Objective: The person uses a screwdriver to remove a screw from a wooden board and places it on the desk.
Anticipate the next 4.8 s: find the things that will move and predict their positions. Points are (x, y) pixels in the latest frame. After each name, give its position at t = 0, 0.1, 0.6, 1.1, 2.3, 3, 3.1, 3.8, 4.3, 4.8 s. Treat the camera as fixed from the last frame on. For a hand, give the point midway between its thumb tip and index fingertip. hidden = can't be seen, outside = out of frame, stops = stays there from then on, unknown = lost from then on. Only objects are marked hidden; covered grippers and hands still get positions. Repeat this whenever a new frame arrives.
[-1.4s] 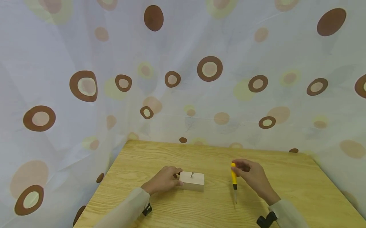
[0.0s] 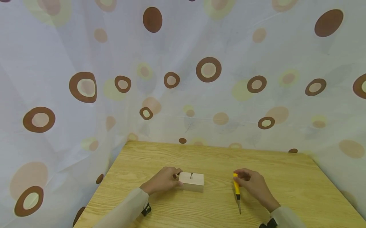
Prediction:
small dark screw: (192, 175) (192, 175) (192, 175) (191, 175) hidden hidden hidden hidden (186, 176) (172, 176)
left hand: (188, 175) (188, 175) (189, 170) (196, 170) (197, 173) (198, 173) (198, 173) (198, 172) (192, 169) (179, 169)

